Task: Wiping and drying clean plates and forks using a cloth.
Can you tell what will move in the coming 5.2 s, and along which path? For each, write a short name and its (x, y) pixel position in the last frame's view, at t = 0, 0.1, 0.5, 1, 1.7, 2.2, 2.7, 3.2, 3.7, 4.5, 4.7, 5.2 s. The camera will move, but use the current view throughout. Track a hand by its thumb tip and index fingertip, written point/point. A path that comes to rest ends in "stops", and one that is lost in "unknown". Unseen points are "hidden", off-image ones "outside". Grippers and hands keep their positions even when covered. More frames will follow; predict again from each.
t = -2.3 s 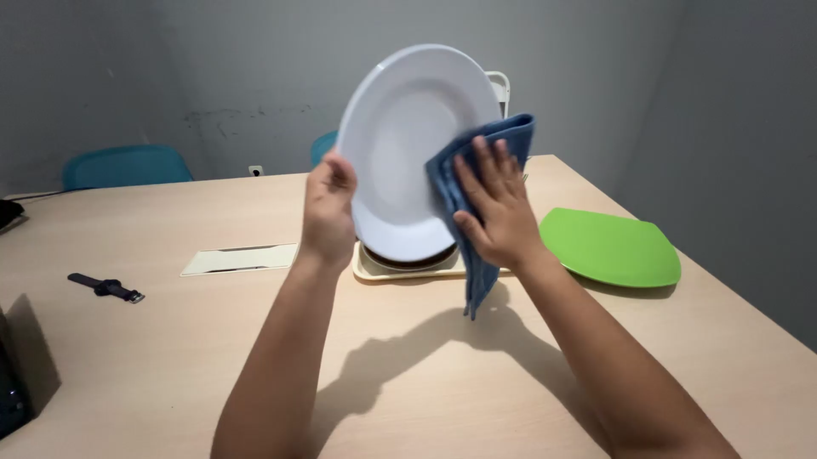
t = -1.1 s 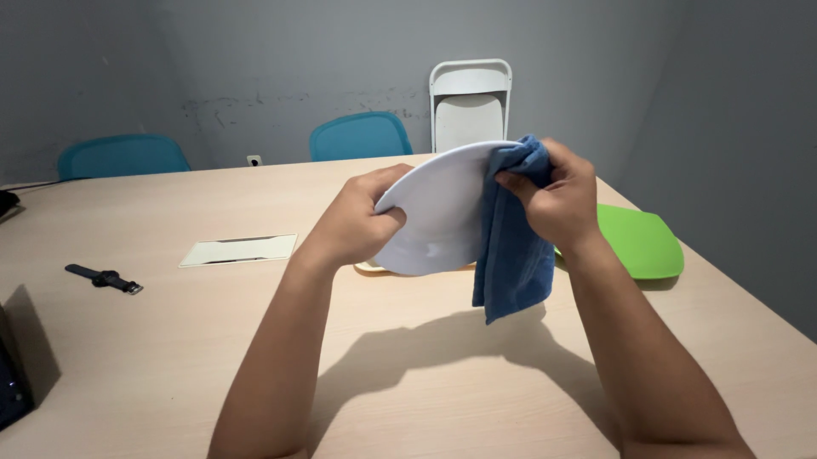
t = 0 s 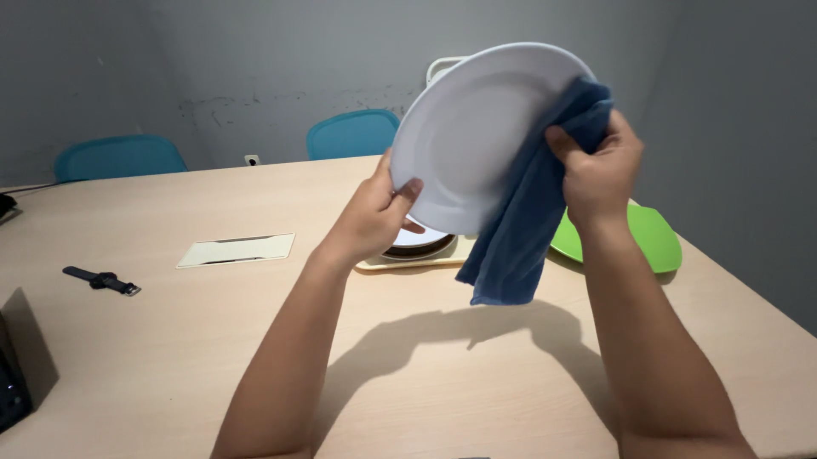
white round plate: (489, 136) (479, 142) (458, 161) (465, 155) (479, 143) (460, 213) (506, 126) (467, 179) (481, 146) (482, 156) (482, 156) (464, 185)
blue cloth: (534, 198) (523, 203) (520, 208) (520, 208) (530, 202) (530, 235) (553, 189) (535, 220) (532, 211) (536, 207) (534, 206) (514, 220)
left hand: (417, 181)/(409, 137) (404, 178)/(401, 152) (389, 156)/(377, 140) (394, 198)/(398, 150) (432, 213)/(421, 160) (411, 221)/(428, 193) (451, 216)/(427, 147) (407, 207)/(420, 173) (410, 207)/(410, 146) (420, 221)/(419, 151) (416, 212)/(411, 146) (421, 225)/(440, 162)
right hand: (549, 130)/(571, 126) (532, 138)/(551, 133) (515, 150)/(534, 144) (520, 144)/(535, 143) (545, 131)/(560, 132) (504, 182)/(515, 170) (571, 122)/(598, 119) (522, 154)/(541, 143) (532, 141)/(554, 135) (540, 141)/(564, 133) (541, 142)/(561, 131) (502, 155)/(545, 99)

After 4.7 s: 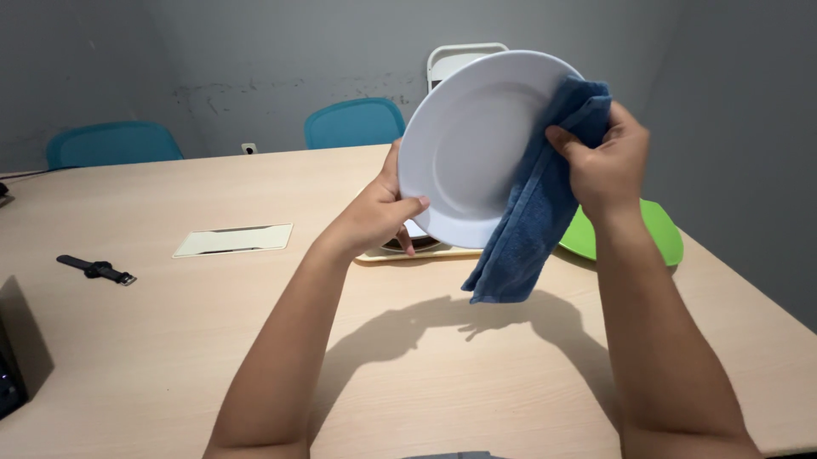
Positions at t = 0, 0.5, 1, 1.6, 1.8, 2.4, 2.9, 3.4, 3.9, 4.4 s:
white round plate: (488, 145) (470, 175) (428, 144) (442, 154) (447, 180) (439, 163) (465, 185) (468, 214) (457, 161) (400, 121)
blue cloth: (539, 198) (518, 212) (469, 230) (451, 235) (482, 229) (451, 258) (423, 300) (516, 208) (470, 233) (443, 183)
left hand: (420, 202)/(415, 134) (425, 216)/(445, 151) (403, 193)/(395, 141) (394, 142)/(416, 137) (420, 161)/(434, 150) (363, 137)/(392, 144) (494, 230)/(464, 141) (431, 227)/(465, 154) (409, 186)/(421, 115) (337, 174)/(338, 112)
right hand: (547, 132)/(569, 121) (507, 145)/(554, 88) (438, 194)/(441, 147) (432, 205)/(420, 159) (457, 182)/(462, 136) (418, 248)/(399, 179) (431, 220)/(436, 168) (461, 173)/(496, 107) (412, 244)/(405, 175) (432, 237)/(415, 183)

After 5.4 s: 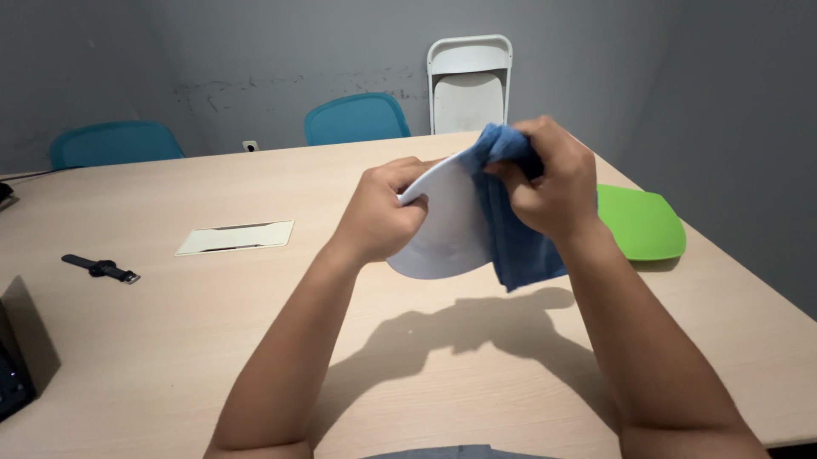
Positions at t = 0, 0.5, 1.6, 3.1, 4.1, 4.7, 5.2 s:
white round plate: (452, 214) (454, 191) (417, 130) (428, 107) (482, 131) (478, 170) (426, 128)
blue cloth: (518, 214) (518, 199) (468, 201) (489, 216) (547, 190) (497, 190) (472, 205)
left hand: (418, 203)/(446, 177) (414, 187)/(427, 147) (355, 124)/(368, 108) (342, 126)/(334, 100) (458, 189)/(463, 192) (472, 187)/(472, 210) (350, 110)/(389, 125)
right hand: (485, 159)/(505, 143) (503, 143)/(532, 109) (445, 185)/(459, 128) (496, 141)/(506, 152) (603, 92)/(558, 108) (513, 169)/(527, 94) (425, 250)/(409, 216)

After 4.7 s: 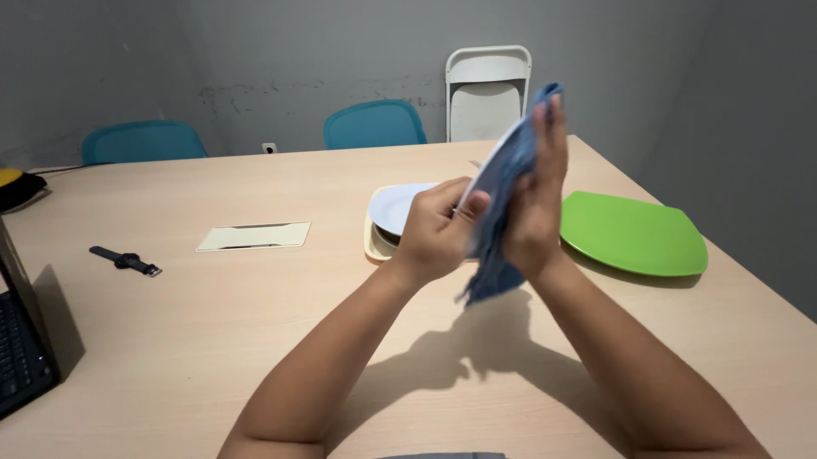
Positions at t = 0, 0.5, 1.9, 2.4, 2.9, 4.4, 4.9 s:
white round plate: (490, 179) (439, 136) (459, 198) (426, 160) (455, 222) (453, 189) (452, 188)
blue cloth: (508, 199) (483, 214) (489, 205) (472, 251) (485, 240) (503, 209) (497, 198)
left hand: (483, 195)/(482, 218) (365, 116)/(403, 132) (438, 157)/(452, 183) (385, 140)/(412, 145) (443, 162)/(455, 196) (427, 155)/(431, 193) (425, 148)/(444, 184)
right hand: (524, 179)/(541, 105) (434, 256)/(420, 222) (478, 206)/(480, 134) (452, 204)/(453, 152) (499, 164)/(499, 120) (497, 183)/(509, 120) (488, 201)/(500, 131)

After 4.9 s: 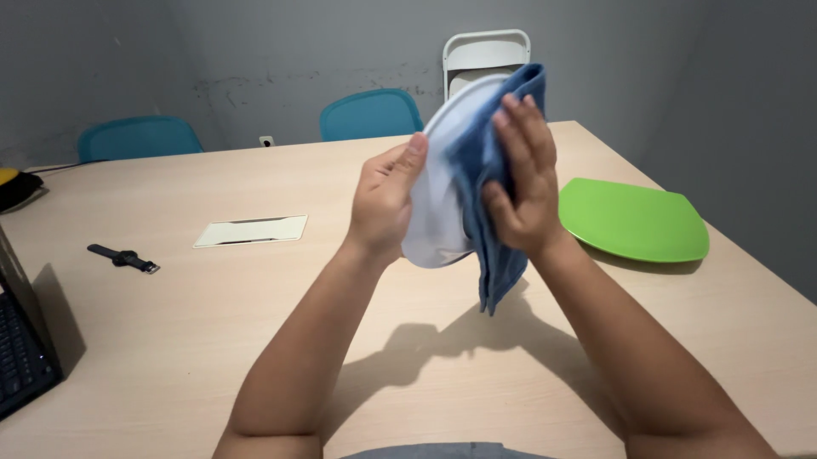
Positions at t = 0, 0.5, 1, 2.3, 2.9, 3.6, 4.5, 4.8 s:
white round plate: (447, 176) (429, 126) (467, 189) (495, 123) (438, 137) (409, 120) (511, 211) (489, 178)
blue cloth: (493, 185) (454, 226) (515, 214) (597, 193) (513, 197) (447, 242) (521, 208) (506, 199)
left hand: (419, 135)/(438, 172) (364, 122)/(406, 137) (443, 149)/(434, 197) (381, 125)/(410, 136) (361, 150)/(370, 127) (369, 159)/(356, 123) (458, 211)/(451, 192) (433, 206)/(439, 165)
right hand: (484, 189)/(496, 116) (426, 233)/(427, 176) (535, 138)/(534, 82) (620, 104)/(623, 120) (517, 192)/(504, 183) (422, 217)/(416, 186) (466, 179)/(501, 102) (458, 186)/(479, 111)

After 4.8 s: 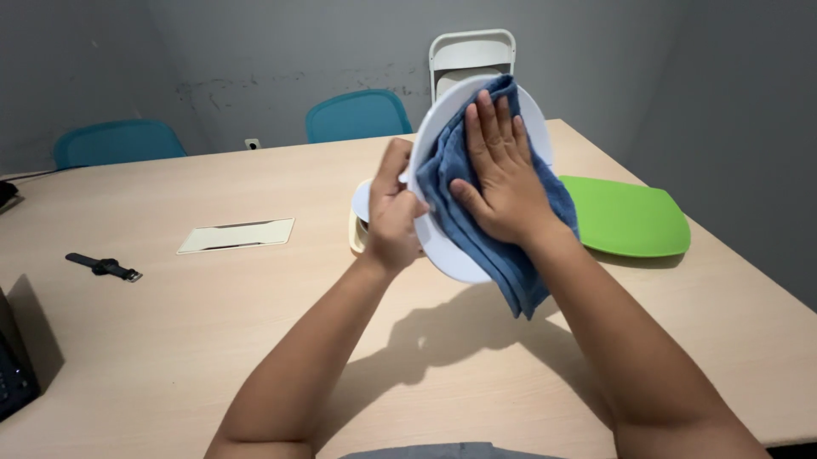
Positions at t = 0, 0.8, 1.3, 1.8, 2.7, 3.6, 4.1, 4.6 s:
white round plate: (477, 179) (405, 118) (448, 188) (475, 146) (430, 141) (457, 211) (451, 218) (421, 160)
blue cloth: (495, 199) (431, 242) (493, 188) (529, 184) (452, 237) (483, 195) (455, 164) (474, 185)
left hand: (422, 207)/(427, 166) (355, 174)/(339, 128) (407, 204)/(420, 176) (382, 167)/(406, 119) (410, 146)/(411, 128) (438, 160)/(459, 167) (418, 142)/(452, 155) (370, 131)/(397, 122)
right hand: (447, 187)/(467, 111) (411, 248)/(387, 192) (499, 156)/(541, 83) (571, 116)/(570, 118) (454, 188)/(440, 136) (484, 142)/(469, 125) (444, 192)/(431, 141) (481, 152)/(483, 108)

